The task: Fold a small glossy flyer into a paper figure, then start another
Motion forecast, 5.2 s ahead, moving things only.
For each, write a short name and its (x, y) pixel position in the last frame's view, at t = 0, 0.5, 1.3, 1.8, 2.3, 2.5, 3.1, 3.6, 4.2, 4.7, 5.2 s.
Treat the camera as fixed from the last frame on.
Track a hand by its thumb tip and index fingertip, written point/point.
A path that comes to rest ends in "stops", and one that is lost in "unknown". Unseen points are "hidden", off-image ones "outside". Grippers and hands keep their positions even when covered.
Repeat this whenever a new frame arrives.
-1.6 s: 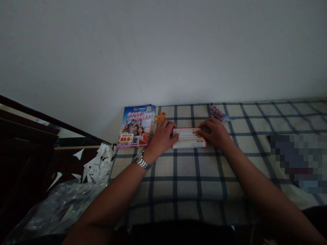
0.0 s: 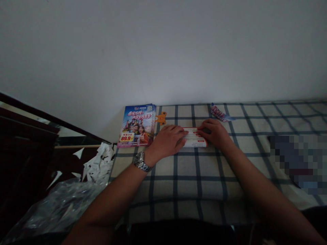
left hand: (186, 140)/(188, 134) (185, 139)/(189, 134) (186, 142)/(189, 135) (186, 143)/(188, 135) (186, 143)/(188, 134) (186, 144)/(188, 134) (186, 144)/(188, 134) (186, 144)/(188, 134) (186, 148)/(188, 133) stops
right hand: (198, 131)/(199, 131) (199, 132)/(196, 131) (194, 141)/(193, 136) (191, 145)/(194, 136) (191, 146)/(193, 135) stops

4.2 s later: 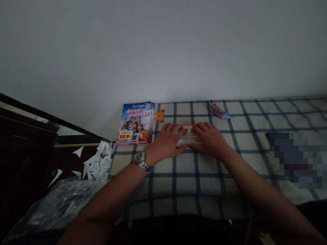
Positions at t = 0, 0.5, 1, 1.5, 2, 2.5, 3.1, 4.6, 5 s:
left hand: (185, 146)/(187, 131) (185, 146)/(187, 131) (186, 146)/(187, 131) (183, 146)/(187, 131) (183, 146)/(188, 131) (183, 146)/(187, 130) (183, 146)/(186, 130) (181, 135)/(185, 128) (184, 143)/(189, 132)
right hand: (189, 145)/(192, 132) (189, 145)/(192, 132) (190, 145)/(192, 132) (190, 145)/(192, 131) (192, 144)/(192, 132) (193, 145)/(192, 133) (193, 145)/(191, 132) (194, 139)/(189, 134) (194, 137)/(189, 131)

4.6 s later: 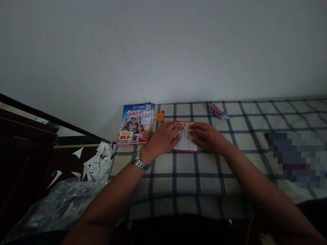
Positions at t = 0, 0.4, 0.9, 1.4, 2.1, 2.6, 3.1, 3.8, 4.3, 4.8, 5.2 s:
left hand: (180, 135)/(185, 129) (184, 144)/(188, 132) (184, 144)/(189, 132) (185, 144)/(191, 135) (185, 145)/(196, 140) (192, 147)/(197, 139) stops
right hand: (194, 140)/(189, 135) (194, 137)/(189, 132) (194, 137)/(190, 130) (197, 136)/(192, 131) (198, 135)/(197, 135) (198, 135)/(197, 135) (198, 134)/(197, 135) (197, 126)/(196, 127) (196, 121)/(196, 122) (197, 126)/(196, 126) (197, 124)/(196, 124)

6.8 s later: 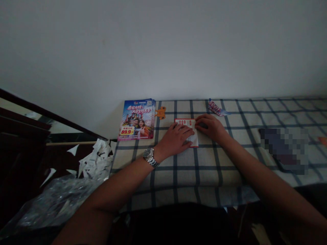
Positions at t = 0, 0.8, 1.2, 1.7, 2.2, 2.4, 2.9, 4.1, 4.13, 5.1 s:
right hand: (197, 127)/(196, 126) (198, 136)/(197, 133) (199, 143)/(195, 133) (200, 147)/(196, 134) (199, 139)/(196, 134) (199, 144)/(196, 134) (201, 139)/(196, 134) (196, 120)/(196, 121) stops

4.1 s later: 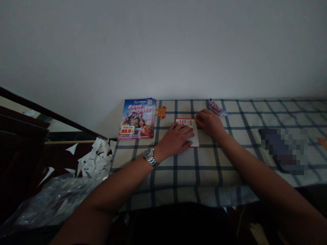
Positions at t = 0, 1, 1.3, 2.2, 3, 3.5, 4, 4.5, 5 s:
red and white glossy flyer: (186, 133) (186, 133) (186, 131) (184, 128) (184, 127) (184, 124) (184, 123) (185, 125) (186, 128)
left hand: (192, 142)/(194, 137) (192, 143)/(193, 137) (190, 140)/(193, 134) (188, 137)/(191, 130) (188, 140)/(188, 136) (187, 134)/(188, 132) (187, 137)/(186, 133) (183, 132)/(182, 131) (184, 130)/(185, 124)
right hand: (196, 120)/(196, 121) (196, 122)/(195, 122) (196, 127)/(193, 125) (194, 130)/(193, 129) (194, 130)/(192, 129) (195, 136)/(192, 130) (196, 133)/(193, 133) (197, 132)/(196, 131) (196, 129)/(195, 130)

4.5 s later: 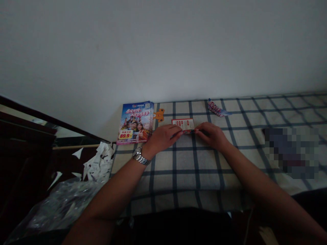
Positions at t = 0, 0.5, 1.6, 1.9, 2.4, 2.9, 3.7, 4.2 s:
red and white glossy flyer: (184, 127) (185, 130) (184, 131) stops
left hand: (182, 134)/(181, 133) (182, 132)/(184, 126) (182, 133)/(183, 125) (182, 133)/(183, 125) (182, 133)/(184, 127) stops
right hand: (196, 133)/(195, 133) (196, 131)/(195, 132) (193, 130)/(192, 122) (193, 130)/(192, 125) (194, 131)/(193, 128) (195, 130)/(196, 127) stops

